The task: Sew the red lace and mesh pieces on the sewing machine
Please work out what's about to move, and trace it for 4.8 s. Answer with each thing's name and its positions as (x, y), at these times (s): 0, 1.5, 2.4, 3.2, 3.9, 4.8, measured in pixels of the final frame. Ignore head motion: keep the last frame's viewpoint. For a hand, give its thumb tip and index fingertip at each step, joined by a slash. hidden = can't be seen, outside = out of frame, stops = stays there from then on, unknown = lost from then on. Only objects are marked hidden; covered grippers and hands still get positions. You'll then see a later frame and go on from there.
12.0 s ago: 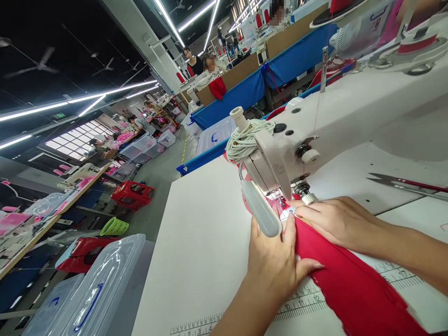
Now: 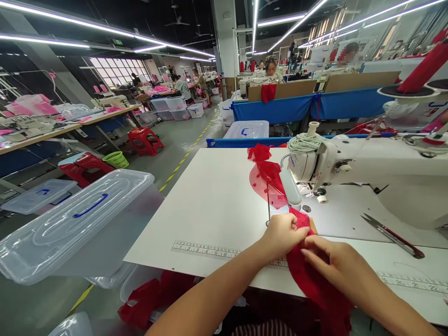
red lace and mesh piece: (314, 273) (321, 261) (313, 256) (314, 256) stops
left hand: (302, 227)/(292, 232) (303, 233)/(297, 235) (282, 216)/(279, 217) (291, 224)/(291, 219) (298, 225)/(295, 208) (302, 232)/(294, 206)
right hand: (304, 248)/(307, 259) (306, 211)/(304, 207) (303, 223)/(288, 219) (306, 223)/(287, 213) (311, 220)/(293, 211) (307, 218)/(291, 209)

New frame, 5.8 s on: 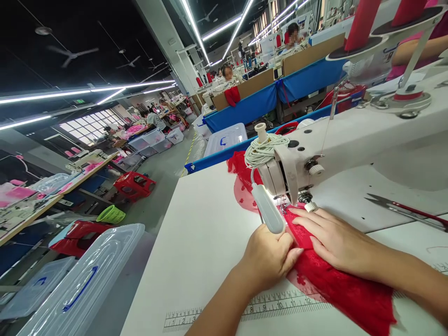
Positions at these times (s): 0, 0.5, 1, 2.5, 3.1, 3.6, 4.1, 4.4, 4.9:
red lace and mesh piece: (333, 278) (329, 268) (330, 268) (328, 263) (326, 258) (322, 253) (321, 251) (318, 251) (315, 248)
left hand: (303, 248)/(288, 251) (326, 281)/(297, 229) (321, 269)/(294, 225) (336, 289)/(300, 232) (322, 262)/(294, 222) (311, 256)/(295, 244) (321, 263)/(296, 226) (318, 267)/(294, 228) (319, 267)/(292, 225)
right hand: (314, 233)/(291, 225) (326, 234)/(296, 228) (317, 228)/(295, 224) (317, 229)/(306, 235) (310, 220)/(306, 230) (307, 227)/(292, 224) (306, 229)/(296, 229) (308, 228)/(294, 228) (306, 225)/(294, 226)

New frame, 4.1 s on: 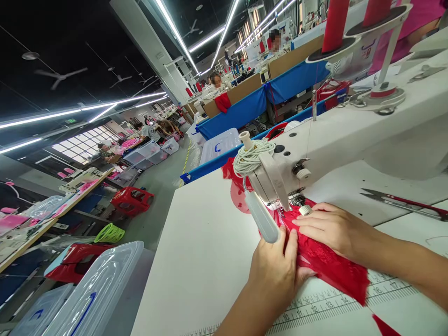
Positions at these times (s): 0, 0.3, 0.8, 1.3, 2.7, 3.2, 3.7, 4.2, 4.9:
red lace and mesh piece: (322, 256) (319, 256) (317, 252) (318, 253) (305, 242) (299, 220) (301, 223) (302, 222) (301, 230)
left hand: (323, 268)/(295, 230) (321, 273)/(293, 232) (323, 272)/(291, 229) (318, 263)/(298, 244) (284, 246)/(293, 252) (290, 219)/(283, 233) (283, 226)/(278, 233) (291, 225)/(275, 232) (286, 231)/(282, 238)
right hand: (305, 233)/(295, 234) (307, 232)/(294, 233) (305, 228)/(294, 230) (309, 225)/(291, 227) (317, 239)/(314, 246) (315, 218)/(312, 221) (316, 212)/(305, 206) unknown

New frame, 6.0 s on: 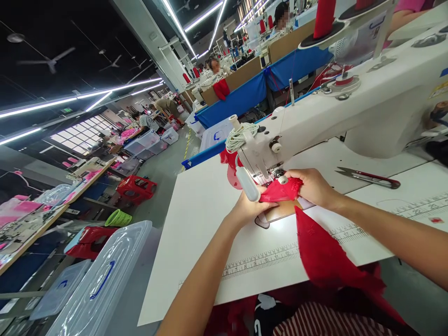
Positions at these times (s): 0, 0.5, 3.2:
red lace and mesh piece: (281, 191) (285, 209) (282, 207)
left hand: (272, 200)/(268, 206) (268, 205)/(273, 210) (291, 229)/(274, 200)
right hand: (289, 187)/(288, 190) (298, 196)/(292, 208) unknown

